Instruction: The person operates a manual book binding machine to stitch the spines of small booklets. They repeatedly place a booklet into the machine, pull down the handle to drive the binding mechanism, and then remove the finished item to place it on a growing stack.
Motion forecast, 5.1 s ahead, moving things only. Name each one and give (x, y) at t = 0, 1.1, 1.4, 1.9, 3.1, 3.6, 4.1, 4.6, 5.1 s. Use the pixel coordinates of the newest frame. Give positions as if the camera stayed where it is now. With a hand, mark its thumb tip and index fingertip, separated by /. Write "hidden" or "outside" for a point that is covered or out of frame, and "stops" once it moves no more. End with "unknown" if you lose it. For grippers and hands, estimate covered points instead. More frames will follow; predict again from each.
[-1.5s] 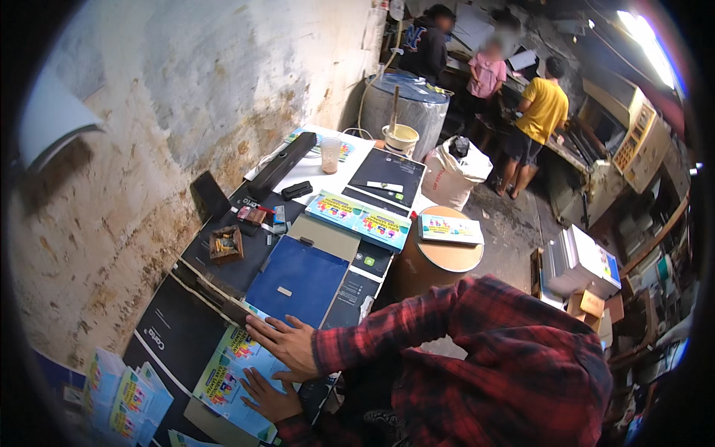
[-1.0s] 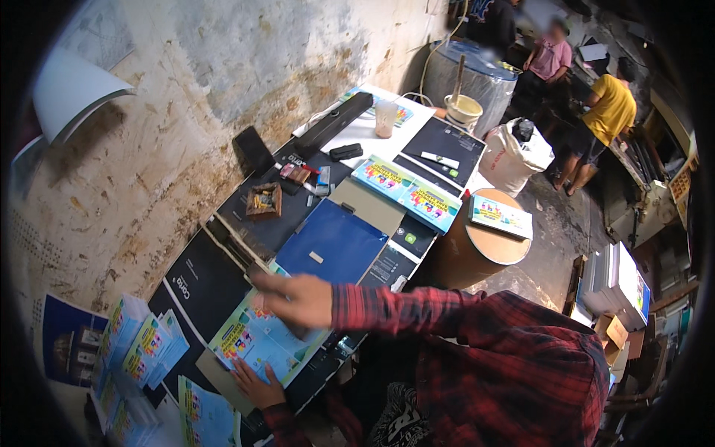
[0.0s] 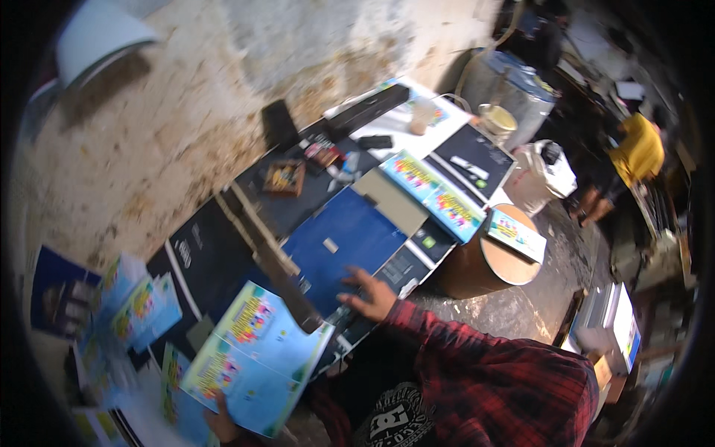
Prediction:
light blue printed booklet: (257, 358) (182, 390) (181, 381) (180, 388) stops
light blue printed booklet: (433, 196) (433, 196) (433, 196) (435, 195) (363, 289) (330, 279) (343, 265) stops
left hand: (217, 388)/(211, 382) (167, 398)/(158, 401) (183, 405)/(191, 409) (233, 425)/(234, 425) (329, 329)/(331, 321) (283, 322)/(283, 314) (283, 296)/(287, 296) (284, 290)/(289, 291) (285, 289)/(294, 291)
right hand: (344, 298)/(351, 264) (417, 260)/(420, 236) (445, 197)/(464, 184) (434, 199)/(461, 182) (344, 277)/(342, 259) (330, 272)/(334, 249) (341, 259)/(352, 219) (341, 256)/(352, 213) (325, 266)/(330, 226)

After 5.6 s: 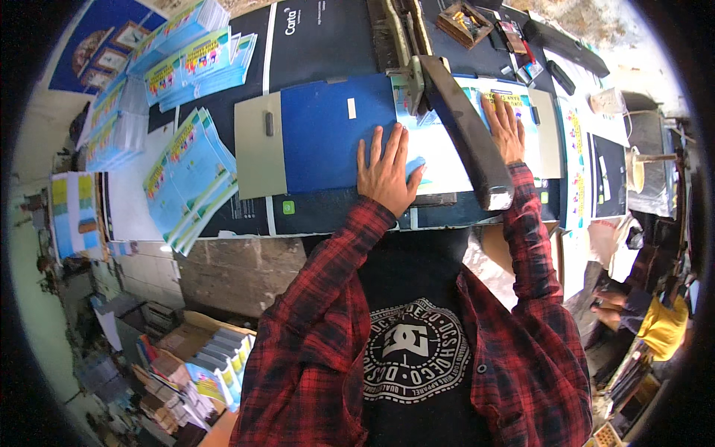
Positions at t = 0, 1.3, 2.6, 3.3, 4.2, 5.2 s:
binding stapler lever handle: (467, 132) (467, 132) (433, 135) (469, 124) (469, 124) (448, 123)
light blue printed booklet: (464, 136) (475, 123) (449, 130) (449, 130) (390, 133) (421, 128)
left hand: (420, 167)/(404, 129) (426, 159)/(418, 126) (400, 154)/(387, 129) (383, 131)/(378, 133) (313, 135)/(309, 137) (416, 166)/(388, 129)
right hand: (474, 123)/(487, 96) (520, 99)/(523, 87) (412, 165)/(449, 105) (480, 157)/(501, 131) (416, 162)/(440, 121) (432, 126)/(443, 70)

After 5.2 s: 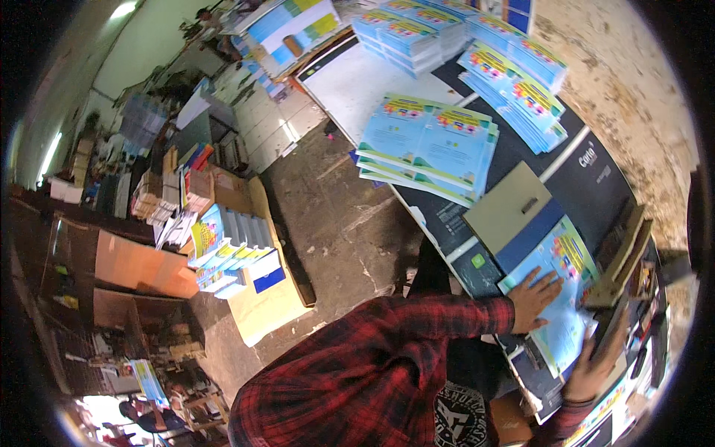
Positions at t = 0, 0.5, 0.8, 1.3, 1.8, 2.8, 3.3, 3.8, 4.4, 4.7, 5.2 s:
light blue printed booklet: (559, 302) (551, 289) (546, 285) (540, 274) (539, 269) (536, 270) (542, 217) (560, 249) stops
light blue printed booklet: (598, 413) (598, 413) (598, 413) (598, 413) (598, 413) (598, 413) (598, 413) (598, 413) (595, 423) (596, 435) (596, 427)
left hand: (544, 323)/(558, 286) (544, 320)/(556, 281) (538, 314)/(554, 279) (532, 301)/(546, 267) (527, 289)/(539, 255) (521, 235)/(511, 213) (373, 102)/(375, 101) (368, 80)/(366, 69) (487, 376)/(522, 363) (498, 403)/(524, 407) (492, 349)/(510, 342)
right hand: (593, 325)/(624, 306) (632, 353)/(636, 335) (587, 364)/(587, 352) (580, 347)/(579, 337) (599, 349)/(599, 336) (591, 331)/(609, 329) (562, 401)/(580, 398) (582, 414)/(581, 429) (589, 407)/(584, 430) (589, 395)/(586, 417) (583, 398)/(589, 422)

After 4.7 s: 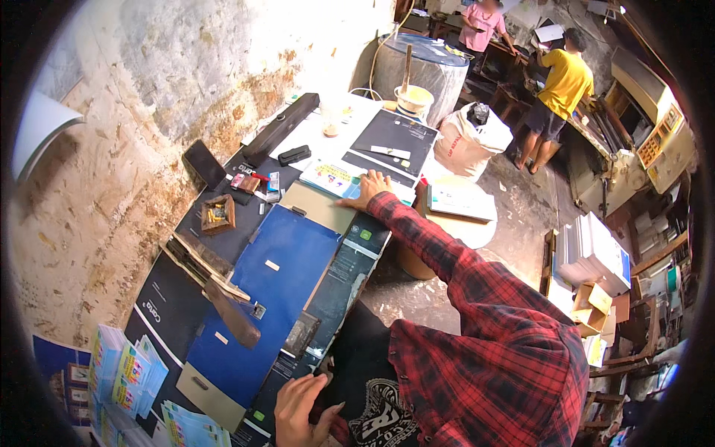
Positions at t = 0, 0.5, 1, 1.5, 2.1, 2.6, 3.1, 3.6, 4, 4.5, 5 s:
light blue printed booklet: (355, 182) (350, 188) (353, 182) (324, 279) (301, 286) (289, 325) (269, 308) (270, 295) (279, 274) (274, 281) (263, 296)
left hand: (331, 402)/(321, 380) (296, 420)/(285, 405) (340, 326)/(334, 312) (318, 321)/(294, 307) (288, 320)/(284, 312) (274, 364)/(269, 358) (243, 350)/(244, 339) (239, 339)/(240, 334) (241, 318)/(247, 315) (248, 310)/(254, 312) (288, 320)/(256, 314)
right hand: (339, 204)/(365, 179) (345, 206)/(370, 168) (343, 201)/(364, 168) (319, 280)/(318, 255) (314, 260)/(324, 228) (300, 295)/(301, 259) (284, 269)/(289, 246) (274, 284)/(273, 253) (286, 261)/(287, 229) (282, 270)/(286, 227) (278, 276)/(276, 239)

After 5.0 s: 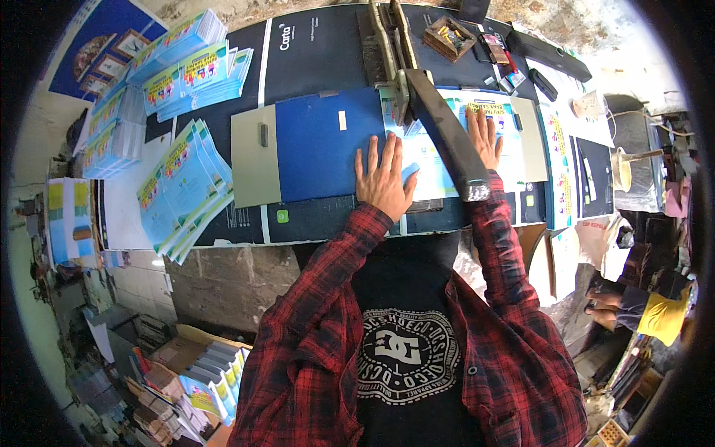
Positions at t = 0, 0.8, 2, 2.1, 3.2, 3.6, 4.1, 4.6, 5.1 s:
binding stapler lever handle: (448, 134) (425, 138) (459, 127) (459, 127) (459, 127) (459, 127) (459, 127) (424, 137) (456, 129)
light blue printed booklet: (452, 143) (456, 140) (431, 137) (430, 137) (421, 140) stops
left hand: (414, 174)/(396, 139) (424, 174)/(401, 140) (391, 167)/(376, 139) (391, 167)/(376, 139) (416, 166)/(397, 131) (416, 160)/(388, 125) (410, 159)/(379, 122) (410, 161)/(383, 124) (386, 148)/(349, 124)
right hand: (443, 135)/(472, 111) (410, 163)/(443, 104) (466, 143)/(486, 116) (465, 143)/(486, 115) (478, 51)/(489, 20) (506, 106)/(516, 95) (482, 111)/(503, 86) (398, 164)/(427, 113) (463, 155)/(477, 124)

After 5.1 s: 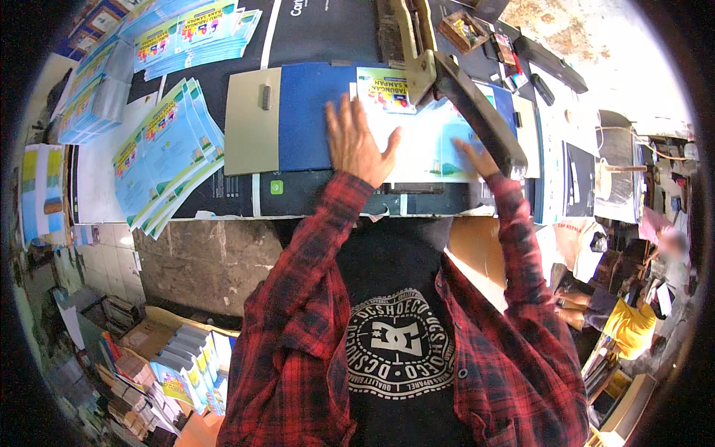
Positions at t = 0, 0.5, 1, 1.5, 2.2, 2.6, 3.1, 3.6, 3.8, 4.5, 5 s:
binding stapler lever handle: (481, 113) (481, 113) (481, 113) (481, 113) (444, 122) (481, 115) (481, 115) (481, 115) (481, 115) (439, 118) (472, 115)
light blue printed booklet: (425, 125) (372, 129) (376, 126) (386, 126) (386, 128) (385, 124) (358, 125) (351, 125) (352, 126) (348, 125) (357, 126)
left hand: (389, 126)/(355, 97) (293, 116)/(294, 121) (305, 114)/(295, 113) (392, 154)/(371, 117) (394, 159)/(375, 122) (392, 155)/(372, 117) (359, 154)/(338, 117) (354, 151)/(332, 117) (354, 150)/(332, 117) (354, 158)/(331, 126) (281, 123)/(257, 123)
right hand: (460, 142)/(476, 114) (388, 150)/(414, 115) (403, 145)/(424, 112) (475, 95)/(483, 81) (404, 165)/(440, 115) (497, 116)/(488, 106) (464, 118)/(452, 115) (548, 64)/(520, 49) (489, 66)/(468, 23) (402, 162)/(443, 110) (427, 118)/(437, 98)

